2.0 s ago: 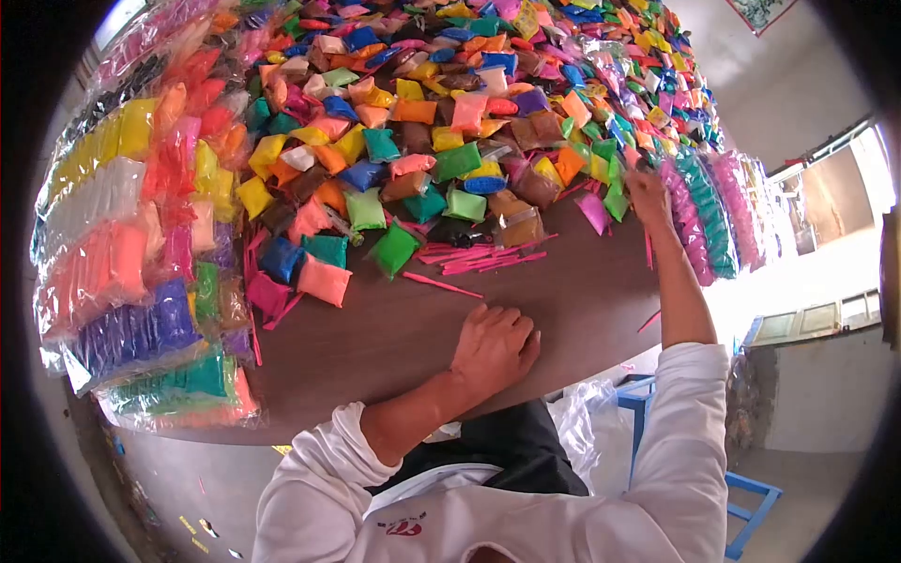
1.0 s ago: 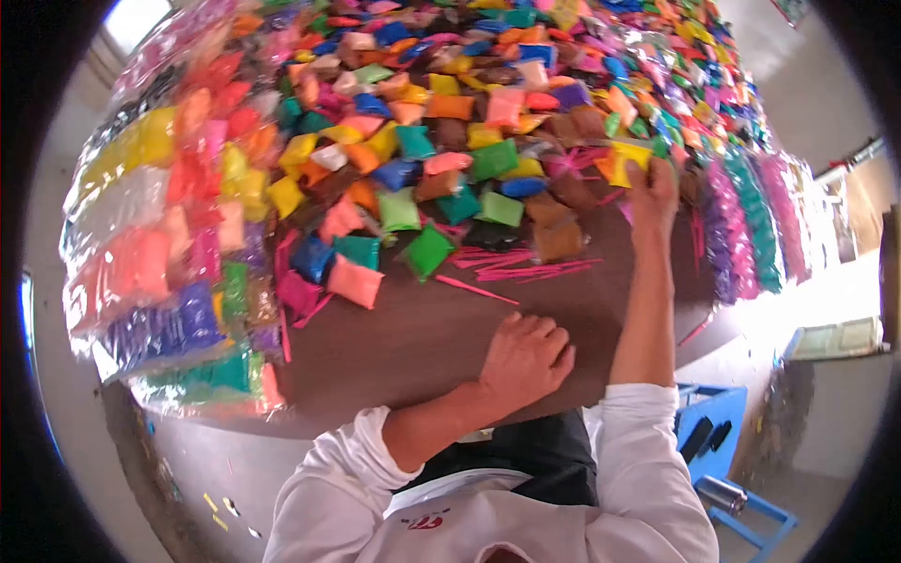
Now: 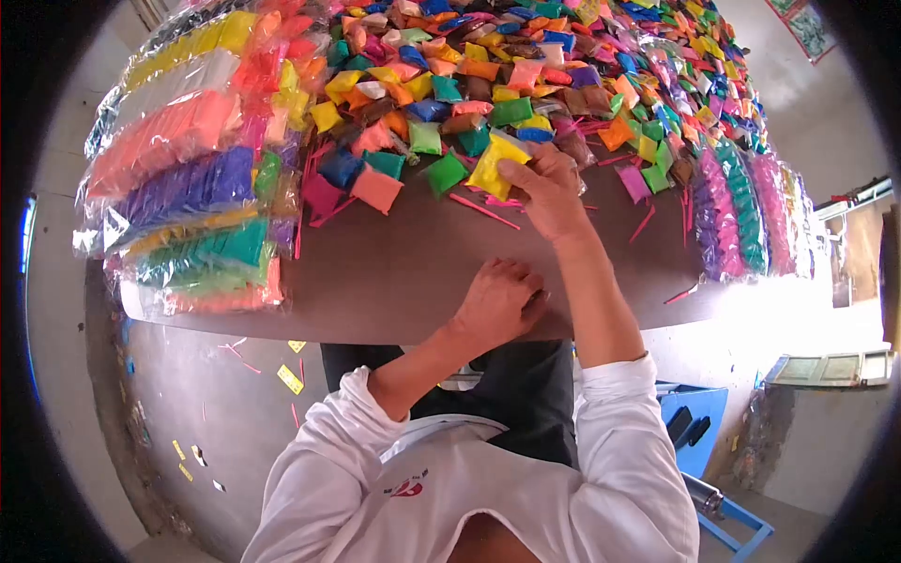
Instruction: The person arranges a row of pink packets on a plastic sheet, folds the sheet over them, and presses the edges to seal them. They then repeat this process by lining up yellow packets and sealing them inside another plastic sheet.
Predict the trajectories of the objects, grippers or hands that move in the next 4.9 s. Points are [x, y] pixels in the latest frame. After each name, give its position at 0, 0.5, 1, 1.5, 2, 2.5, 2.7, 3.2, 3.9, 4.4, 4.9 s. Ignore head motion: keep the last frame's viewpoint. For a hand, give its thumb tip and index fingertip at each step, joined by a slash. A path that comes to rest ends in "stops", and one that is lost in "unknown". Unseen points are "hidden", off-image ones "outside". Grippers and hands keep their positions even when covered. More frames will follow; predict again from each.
yellow packet: [497, 165] [491, 238] [497, 277] [497, 282] [498, 291] [500, 291] [491, 296] [500, 295] [497, 298] [499, 297] [463, 249]
left hand: [540, 297]/[534, 288] [479, 287]/[492, 292] [503, 310]/[500, 300] [495, 304]/[496, 300] [495, 307]/[493, 309] [494, 302]/[494, 306] [496, 307]/[497, 313] [492, 308]/[488, 311] [490, 307]/[494, 304] [494, 310]/[498, 307] [499, 322]/[491, 326]
right hand: [506, 160]/[498, 149] [497, 248]/[499, 226] [510, 296]/[505, 276] [510, 288]/[501, 281] [506, 297]/[494, 292] [500, 295]/[490, 285] [507, 301]/[499, 289] [526, 309]/[506, 296] [507, 302]/[494, 293] [506, 300]/[491, 284] [470, 238]/[464, 240]

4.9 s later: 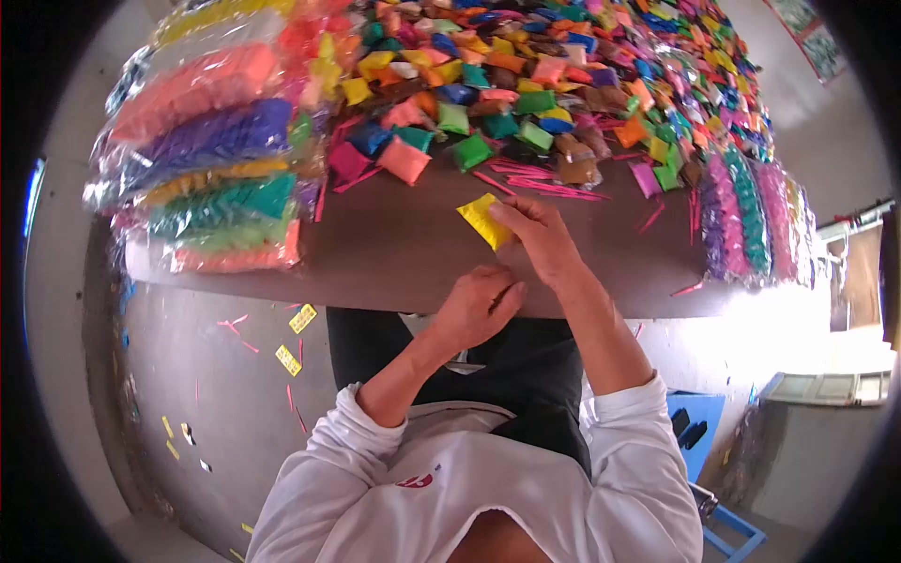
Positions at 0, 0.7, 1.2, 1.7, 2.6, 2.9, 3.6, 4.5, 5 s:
yellow packet: [486, 221] [378, 218] [359, 215] [350, 216] stops
yellow packet: [555, 114] [555, 114] [555, 114] [555, 114] [555, 114] [552, 106] [513, 252] [513, 255] [533, 244]
left hand: [519, 291]/[510, 296] [507, 279]/[510, 278] [515, 298]/[524, 279] [519, 308]/[527, 284] [520, 295]/[520, 295] [520, 294]/[518, 295] [517, 274]/[515, 290] [518, 279]/[511, 291] [517, 282]/[505, 295]
right hand: [495, 209]/[488, 212] [382, 214]/[387, 211] [369, 211]/[380, 201] [353, 216]/[353, 198] [557, 123]/[566, 104] [551, 115]/[566, 101] [531, 260]/[523, 242] [521, 259]/[512, 247] [540, 244]/[532, 234]

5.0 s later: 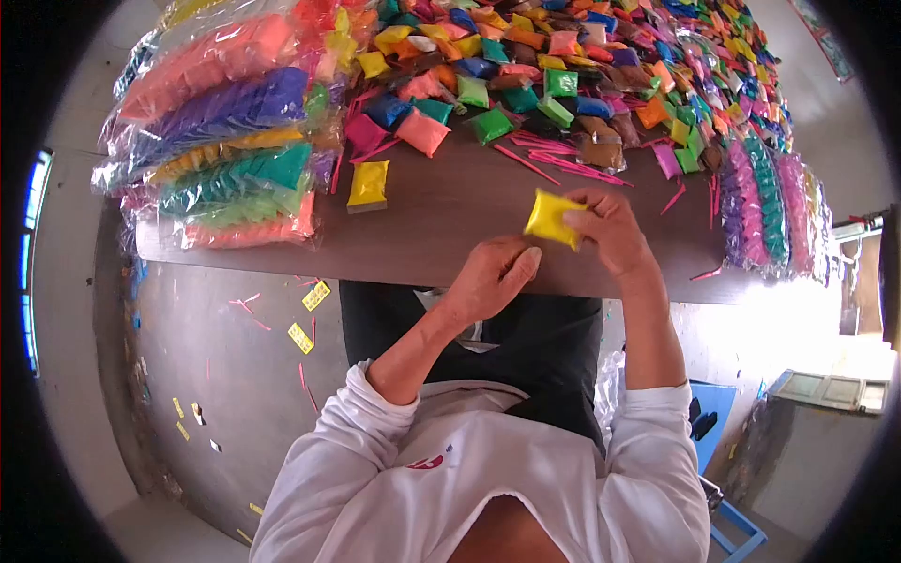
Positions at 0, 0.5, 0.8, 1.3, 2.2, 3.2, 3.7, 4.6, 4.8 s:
yellow packet: [555, 218] [415, 187] [414, 187] stops
yellow packet: [373, 63] [373, 63] [373, 63] [373, 63] [367, 49] [547, 243] [550, 243] [580, 202] [517, 193]
left hand: [539, 257]/[526, 270] [536, 267]/[539, 262] [530, 270]/[543, 255] [532, 269]/[533, 267] [537, 276]/[542, 251] [547, 262]/[543, 257] [542, 260]/[535, 254] [533, 263]/[527, 265] [538, 264]/[532, 267]
right hand: [563, 218]/[554, 209] [416, 182]/[434, 179] [416, 184]/[445, 188] [403, 175]/[422, 177] [373, 54]/[382, 53] [560, 260]/[553, 246] [549, 242]/[539, 230] [587, 203]/[587, 189] [520, 187]/[521, 170]

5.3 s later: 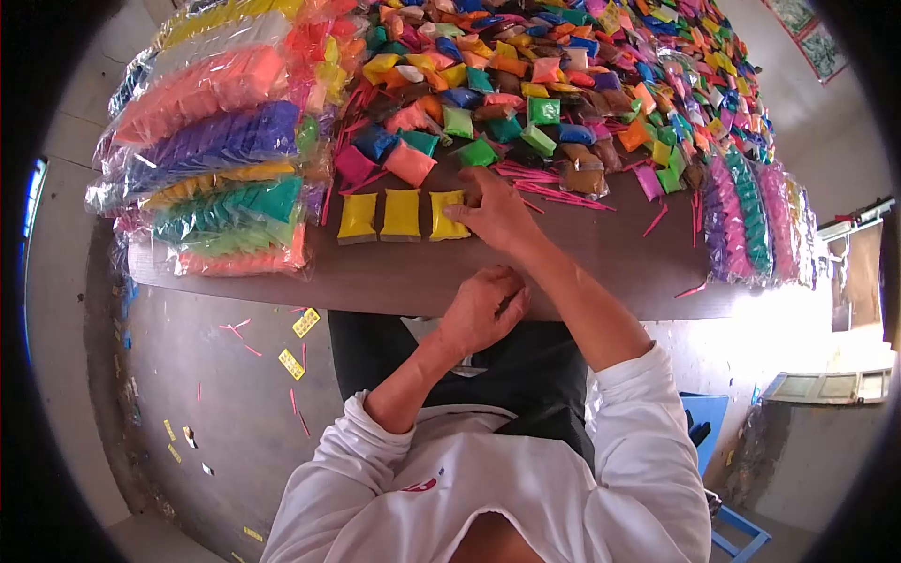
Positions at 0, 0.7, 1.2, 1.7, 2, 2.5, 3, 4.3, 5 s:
yellow packet: [452, 75] [452, 75] [454, 71] [497, 73] [535, 162] [529, 248] [509, 206] [473, 216] [473, 216]
yellow packet: [421, 62] [421, 62] [421, 62] [421, 62] [421, 62] [421, 62] [421, 62] [421, 62] [468, 68]
left hand: [523, 294]/[520, 293] [522, 296]/[519, 298] [524, 296]/[515, 299] [519, 288]/[518, 290] [514, 275]/[515, 292] [514, 275]/[516, 292] [520, 288]/[513, 297] [518, 295]/[517, 298] [503, 272]/[508, 289]
right hand: [450, 209]/[464, 180] [444, 162]/[450, 157] [452, 83]/[454, 59] [510, 78]/[498, 75] [551, 160]/[536, 155] [533, 252]/[528, 241] [511, 216]/[516, 188] [447, 89]/[448, 80] [488, 58]/[475, 59]

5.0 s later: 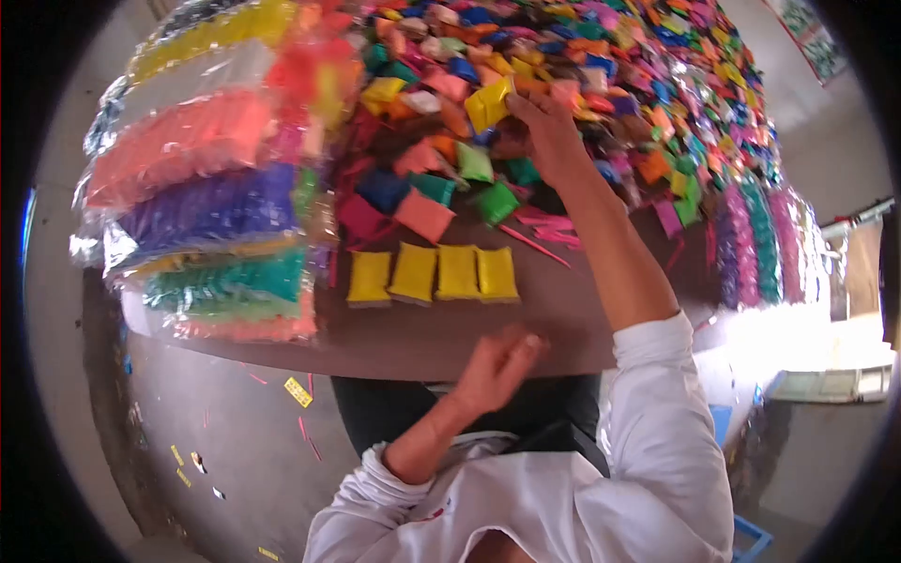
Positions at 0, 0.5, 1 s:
yellow packet: [489, 104] [569, 331] [557, 340]
left hand: [532, 342]/[536, 355] [568, 355]/[559, 345] [560, 354]/[550, 357]
right hand: [513, 94]/[496, 93] [594, 333]/[580, 326] [570, 338]/[561, 324]

